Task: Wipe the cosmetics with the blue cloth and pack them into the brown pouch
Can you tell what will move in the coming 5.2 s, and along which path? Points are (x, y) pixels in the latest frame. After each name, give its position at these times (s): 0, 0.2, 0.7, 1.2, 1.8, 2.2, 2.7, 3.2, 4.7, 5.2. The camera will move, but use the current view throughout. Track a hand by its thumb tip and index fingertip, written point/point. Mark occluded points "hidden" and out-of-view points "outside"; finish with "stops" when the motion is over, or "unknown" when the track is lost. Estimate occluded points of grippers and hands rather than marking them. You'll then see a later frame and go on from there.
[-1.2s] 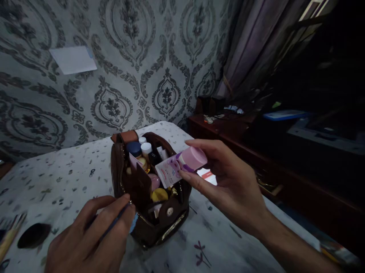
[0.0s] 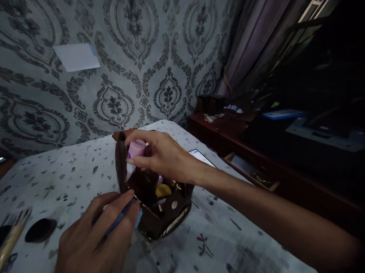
pink cosmetic tube: (134, 157) (135, 160) (134, 158) (133, 158) (132, 156) (131, 156) (131, 161) (130, 166) stops
right hand: (130, 159)/(126, 150) (137, 160)/(132, 153) (121, 153)/(132, 151) (123, 156)/(125, 153) (131, 157)/(127, 150) (132, 161)/(128, 151) (131, 154)/(128, 151) (131, 151)/(132, 150) (134, 157)/(131, 150) (139, 133)/(140, 142)

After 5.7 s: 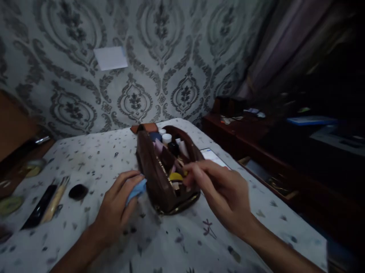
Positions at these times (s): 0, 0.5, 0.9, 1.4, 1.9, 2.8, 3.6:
blue cloth: (136, 190) (83, 179) (87, 182) (98, 210) (97, 224) hidden (103, 206)
small round black jar: (78, 192) (88, 194) (96, 196) (108, 198) (111, 202) (115, 197) (114, 208)
left hand: (133, 191)/(145, 179) (81, 182)/(84, 181) (86, 184)/(89, 186) (94, 184)/(112, 184) (107, 190)/(110, 200) unknown
right hand: (194, 168)/(182, 174) (107, 216)/(108, 227) (96, 211)/(100, 205) (104, 206)/(115, 193) (108, 210)/(116, 196) (109, 195)/(120, 191) (103, 205)/(113, 204)

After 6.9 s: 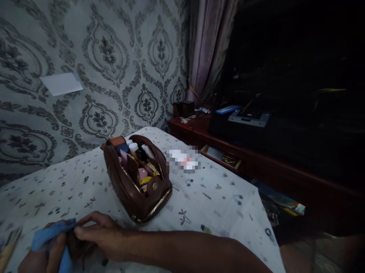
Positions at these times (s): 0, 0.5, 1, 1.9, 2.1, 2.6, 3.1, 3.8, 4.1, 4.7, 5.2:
blue cloth: hidden hidden (103, 214) (128, 208) (128, 208) (128, 208) (127, 209) (110, 187) (113, 206) (107, 224) (17, 238)
small round black jar: (77, 243) (72, 244) (126, 222) (156, 155) (147, 155) hidden hidden hidden hidden hidden hidden
right hand: (74, 234)/(75, 227) outside/(64, 227) (124, 250)/(116, 212) (154, 163)/(149, 147) (148, 164)/(140, 149) (138, 164)/(135, 164) (139, 167)/(136, 164) (141, 167)/(142, 171) (140, 169)/(138, 173) (142, 180)/(131, 174) (83, 261)/outside

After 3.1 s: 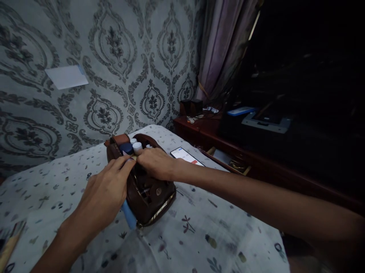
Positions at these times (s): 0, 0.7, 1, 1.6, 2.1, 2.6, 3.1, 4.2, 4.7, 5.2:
blue cloth: (129, 215) (111, 190) (114, 208) (107, 226) (19, 233) outside outside (18, 224) (35, 216) (51, 208)
glass jar with gold lid: hidden hidden outside outside outside outside hidden (22, 193) (40, 190) (63, 203)
left hand: (123, 174)/(135, 161) (100, 186)/(109, 172) (111, 207)/(114, 192) (100, 219)/(98, 230) outside/(2, 229) outside outside (25, 188)/(23, 183) (47, 180)/(46, 175) (62, 182)/(64, 180)
right hand: (142, 168)/(140, 165) (145, 170)/(145, 174) (143, 173)/(141, 176) (146, 186)/(134, 179) (82, 265)/outside (80, 265)/outside (80, 264)/outside (89, 261)/outside (88, 259)/outside (92, 260)/outside

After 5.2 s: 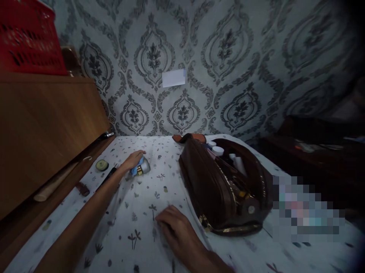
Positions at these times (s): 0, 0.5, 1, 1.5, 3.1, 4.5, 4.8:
blue cloth: (137, 166) (148, 175) (151, 188) (153, 195) (156, 189) stops
glass jar with gold lid: (143, 167) (153, 180) (157, 200) (160, 206) (163, 205) (173, 192) (168, 194)
left hand: (147, 152)/(146, 151) (156, 179)/(156, 166) (155, 182)/(154, 171) (161, 194)/(164, 186) (155, 195)/(158, 188) (164, 193)/(166, 178) (164, 193)/(167, 181)
right hand: (164, 220)/(155, 223) (167, 216)/(160, 201) (154, 213)/(152, 187) (157, 214)/(158, 193) (151, 225)/(162, 202) (163, 204)/(169, 185) (165, 200)/(168, 179)

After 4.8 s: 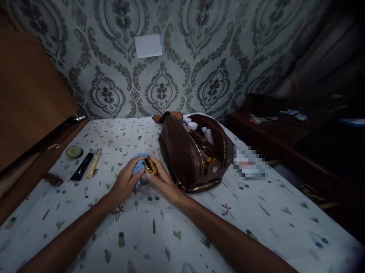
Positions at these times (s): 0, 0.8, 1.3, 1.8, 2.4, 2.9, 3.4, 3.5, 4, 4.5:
blue cloth: (139, 167) (142, 167) (134, 171) (137, 169) (134, 171) (135, 170) (137, 163) (135, 163) (132, 169) (132, 176)
glass jar with gold lid: (148, 169) (148, 171) (141, 178) (144, 173) (144, 174) (147, 172) (148, 169) (147, 168) (144, 168) (149, 167)
left hand: (144, 168)/(147, 158) (142, 172)/(148, 162) (136, 162)/(144, 162) (145, 186)/(144, 159) (140, 177)/(143, 165) (139, 173)/(145, 162) (141, 169)/(145, 157) (140, 166)/(145, 162) (138, 160)/(144, 171) (138, 159)/(137, 171)
right hand: (145, 174)/(148, 156) (145, 171)/(148, 166) (140, 183)/(141, 166) (146, 171)/(146, 167) (146, 169)/(148, 169) (144, 170)/(149, 167) (147, 168)/(153, 165) (145, 170)/(152, 164) (143, 180)/(146, 160) (141, 178)/(149, 161)

